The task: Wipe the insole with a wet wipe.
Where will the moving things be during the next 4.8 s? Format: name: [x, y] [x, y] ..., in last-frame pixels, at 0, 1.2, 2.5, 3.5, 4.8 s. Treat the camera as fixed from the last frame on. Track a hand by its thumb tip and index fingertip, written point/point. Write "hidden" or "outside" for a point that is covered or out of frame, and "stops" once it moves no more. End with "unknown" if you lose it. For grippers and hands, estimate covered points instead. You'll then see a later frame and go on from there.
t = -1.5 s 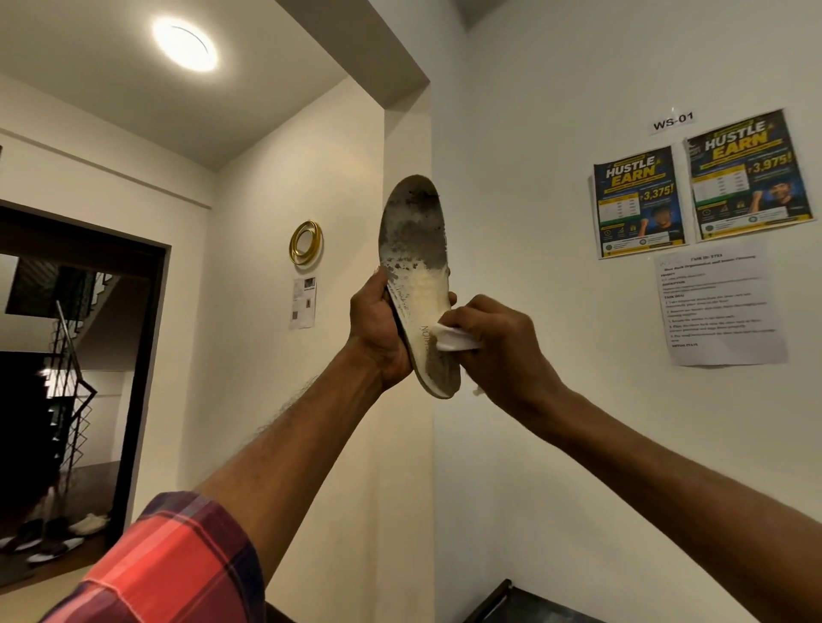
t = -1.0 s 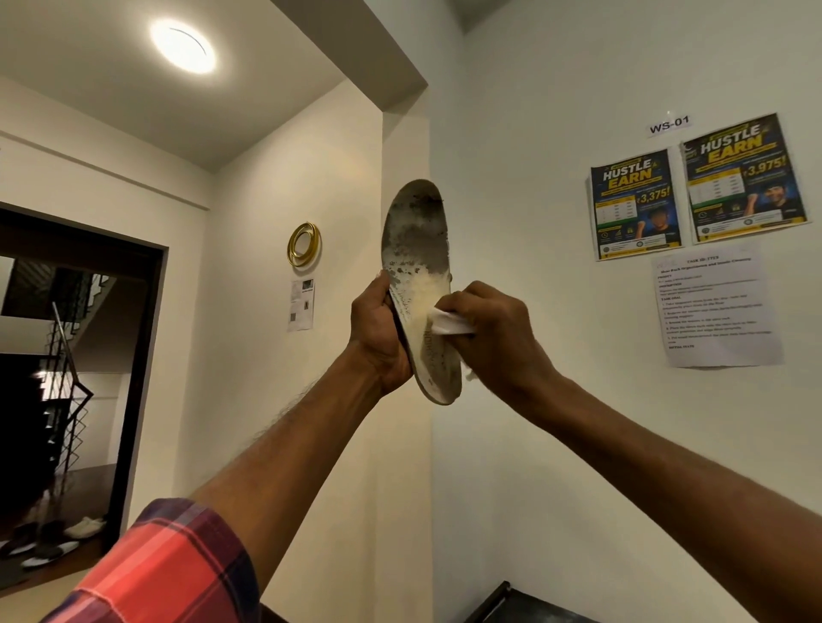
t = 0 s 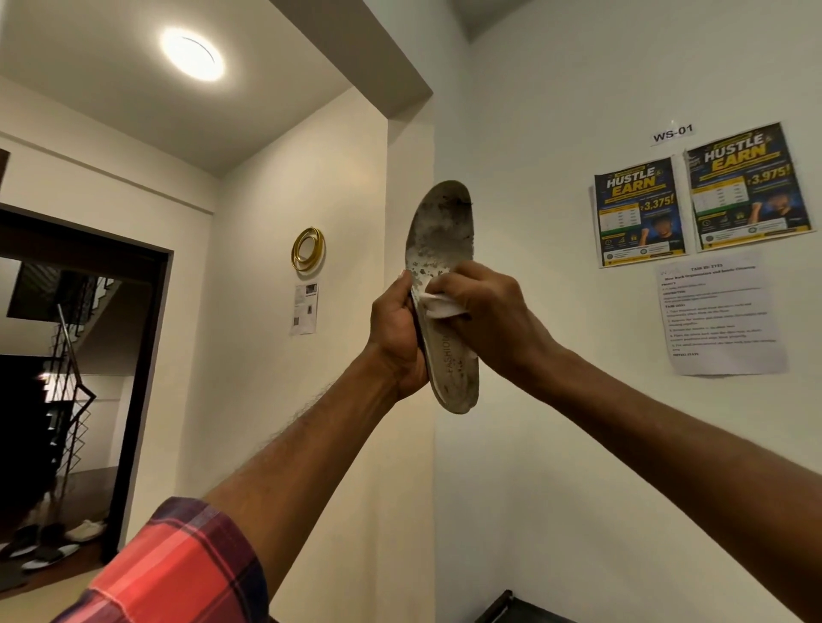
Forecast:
white insole with large dark worn patch: [443, 295] [444, 306] [468, 338] [461, 340] [383, 339]
white wet wipe: [441, 304] [458, 280] [486, 265] [460, 266] [384, 398]
left hand: [411, 274]/[457, 278] [414, 277]/[463, 284] [443, 297]/[501, 318] [432, 300]/[487, 321] [356, 312]/[398, 318]
right hand: [431, 312]/[433, 295] [450, 286]/[449, 269] [486, 264]/[481, 250] [461, 273]/[455, 260] [375, 401]/[371, 386]

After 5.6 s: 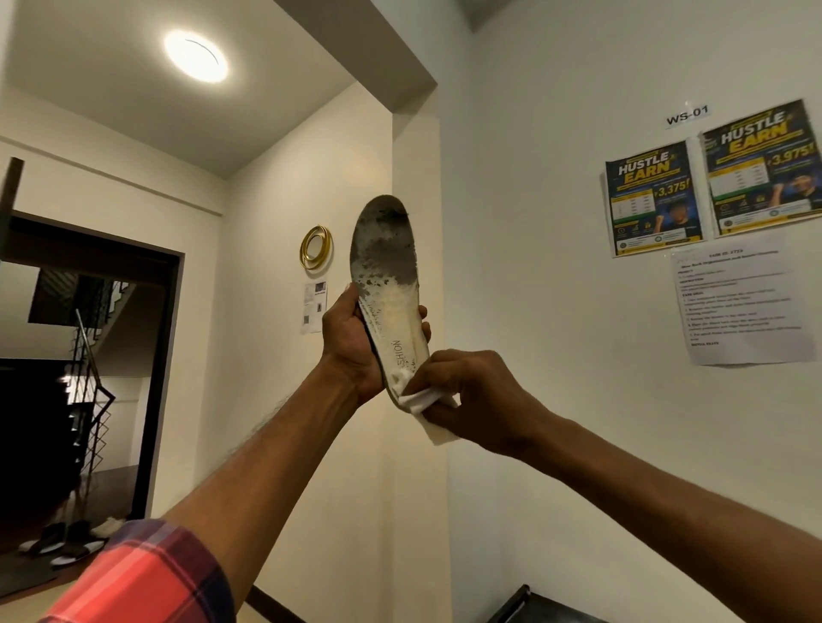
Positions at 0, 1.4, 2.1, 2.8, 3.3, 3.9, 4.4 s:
white insole with large dark worn patch: [390, 303] [424, 305] [437, 314] [423, 327] [391, 320] [266, 413] outside
white wet wipe: [426, 405] [434, 291] [464, 228] [415, 255] [392, 289] [299, 375] outside
left hand: [367, 279]/[418, 287] [390, 277]/[439, 280] [406, 281]/[464, 295] [391, 290]/[446, 308] [360, 292]/[405, 297] [239, 389]/[286, 388] outside
right hand: [415, 411]/[407, 391] [429, 300]/[430, 287] [460, 223]/[465, 212] [414, 264]/[411, 245] [392, 302]/[390, 287] [290, 386]/[290, 375] outside

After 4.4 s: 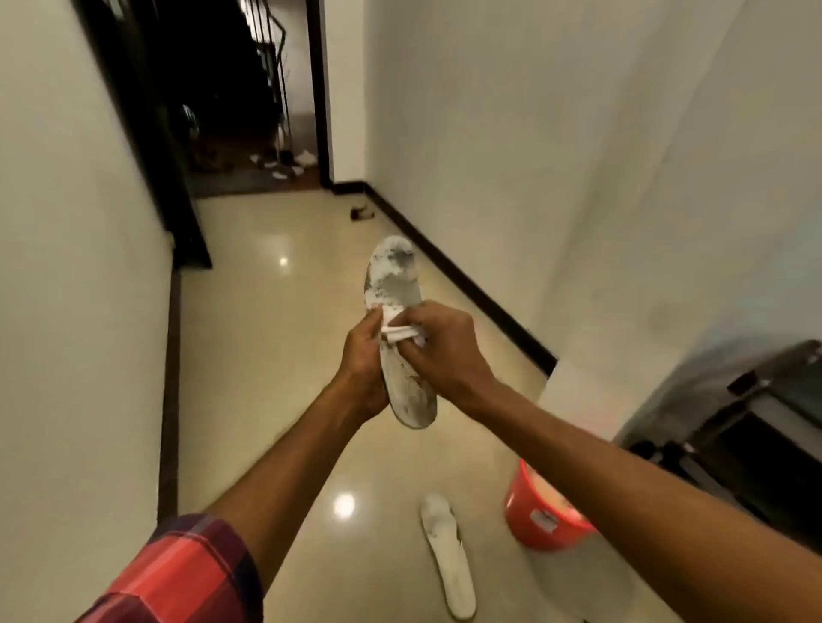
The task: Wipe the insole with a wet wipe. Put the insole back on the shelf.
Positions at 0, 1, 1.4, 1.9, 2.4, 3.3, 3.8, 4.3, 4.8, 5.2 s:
white insole with large dark worn patch: [399, 334] [402, 561] [427, 576] [427, 576] [427, 576] [402, 559] [412, 509] [559, 312] outside outside
white insole with light wear: [448, 555] [448, 555] [448, 555] [448, 555] [448, 555] [447, 550] [453, 514] [630, 332] outside outside
white wet wipe: [401, 331] [406, 565] [468, 487] [575, 425] [555, 480] stops
left hand: [375, 313]/[412, 316] [390, 554]/[375, 560] [475, 462]/[483, 461] [594, 407]/[580, 401] [558, 443]/[554, 438] [407, 590]/[378, 588] [411, 543]/[395, 544] [513, 359]/[499, 344] [779, 466]/[757, 441] outside
right hand: [397, 338]/[394, 331] [426, 547]/[421, 548] [486, 463]/[484, 455] [598, 404]/[603, 399] [581, 444]/[576, 435] [462, 577]/[472, 570] [474, 545]/[479, 541] [644, 387]/[659, 385] outside outside

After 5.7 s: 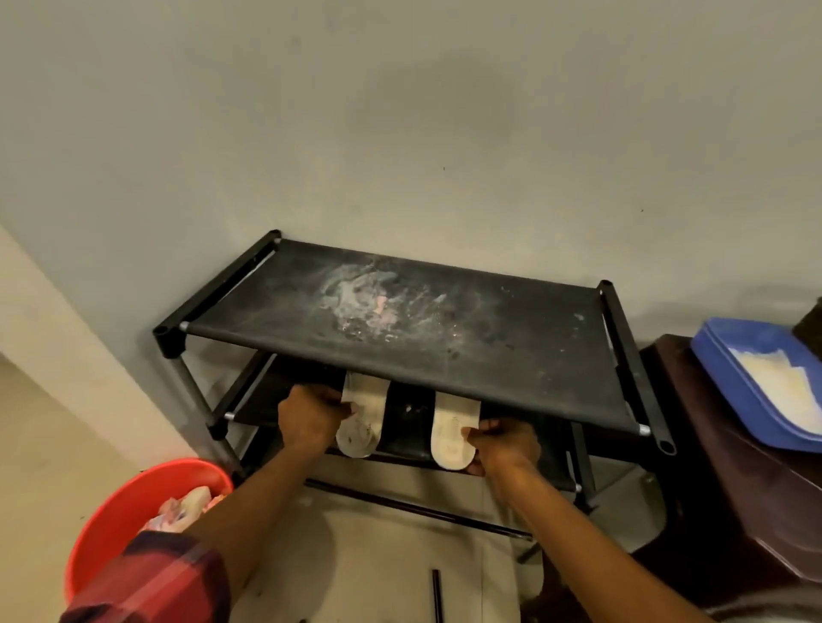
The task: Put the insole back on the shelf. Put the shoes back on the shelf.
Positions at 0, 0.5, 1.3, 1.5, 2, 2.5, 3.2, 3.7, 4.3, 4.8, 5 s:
blue left sneaker: hidden hidden outside outside outside outside outside outside [342, 235] [339, 297] [338, 301]
blue right sneaker: hidden hidden outside outside outside outside outside hidden [506, 273] [463, 308] [460, 321]
left hand: [357, 402]/[343, 402] [360, 420]/[342, 408] outside outside outside outside outside unknown
right hand: [462, 437]/[473, 436] [477, 448]/[484, 445] outside outside outside outside unknown

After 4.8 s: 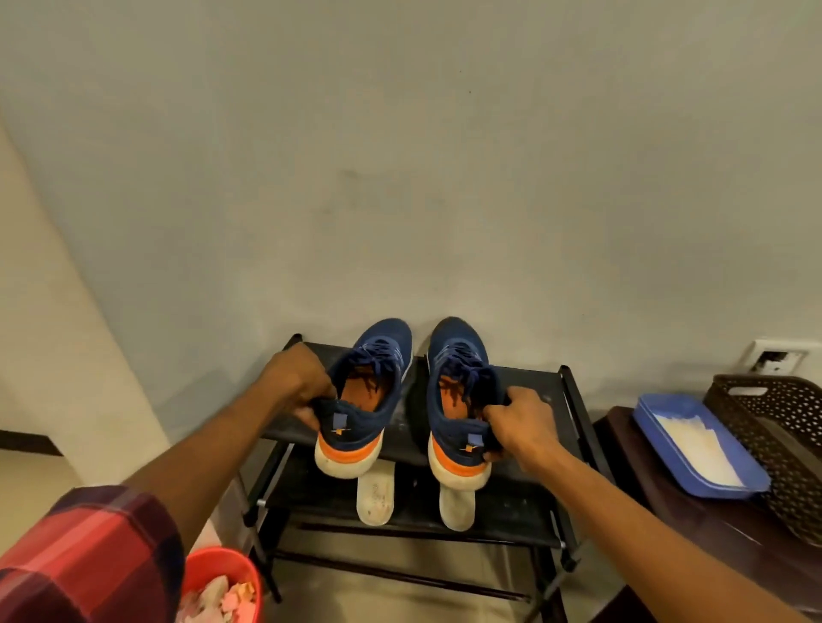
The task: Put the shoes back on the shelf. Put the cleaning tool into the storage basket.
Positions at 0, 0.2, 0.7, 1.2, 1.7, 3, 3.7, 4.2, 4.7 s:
black rod: outside outside outside outside outside outside [717, 322] outside outside
left hand: [330, 399]/[319, 399] [336, 390]/[323, 392] [325, 362]/[312, 373] [304, 512]/[299, 515] outside outside outside/[811, 398] outside [814, 428]/[801, 423]
right hand: [492, 413]/[492, 414] [492, 414]/[493, 418] [502, 383]/[514, 417] [490, 494]/[496, 525] outside outside outside outside outside

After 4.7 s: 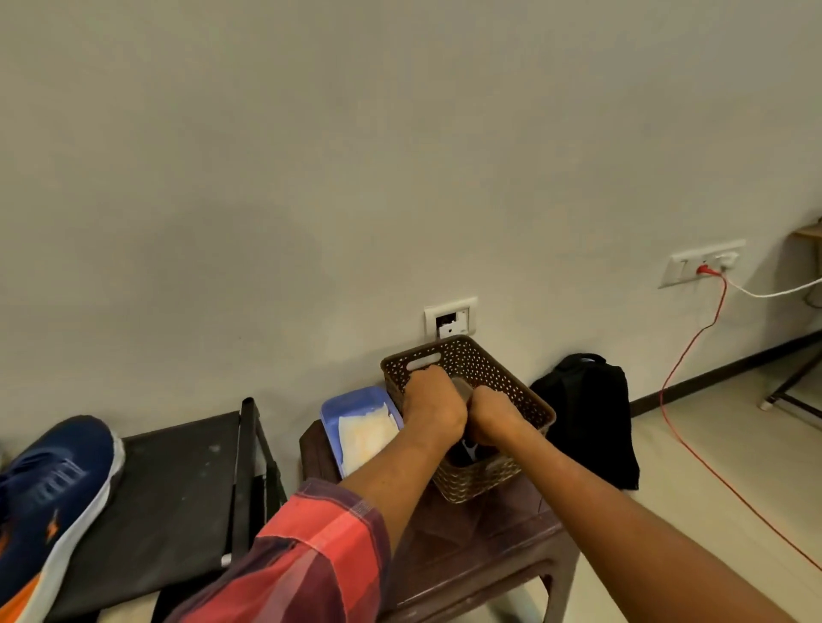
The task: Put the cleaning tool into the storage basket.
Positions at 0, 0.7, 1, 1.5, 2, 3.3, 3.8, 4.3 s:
black rod: [440, 385] [441, 431] stops
black rod: [467, 447] [451, 432] stops
small silver keys: outside outside outside outside outside outside [335, 383] hidden
yellow brush with black bristles: outside outside outside outside outside outside [453, 400] [484, 371]
left hand: [439, 388]/[437, 385] [320, 375]/[326, 375] outside outside outside outside [346, 354]/[350, 344] [444, 352]/[460, 348]
right hand: [469, 424]/[468, 424] [367, 379]/[366, 386] [37, 519]/[21, 532] outside outside outside [424, 404]/[466, 375] [468, 373]/[494, 361]

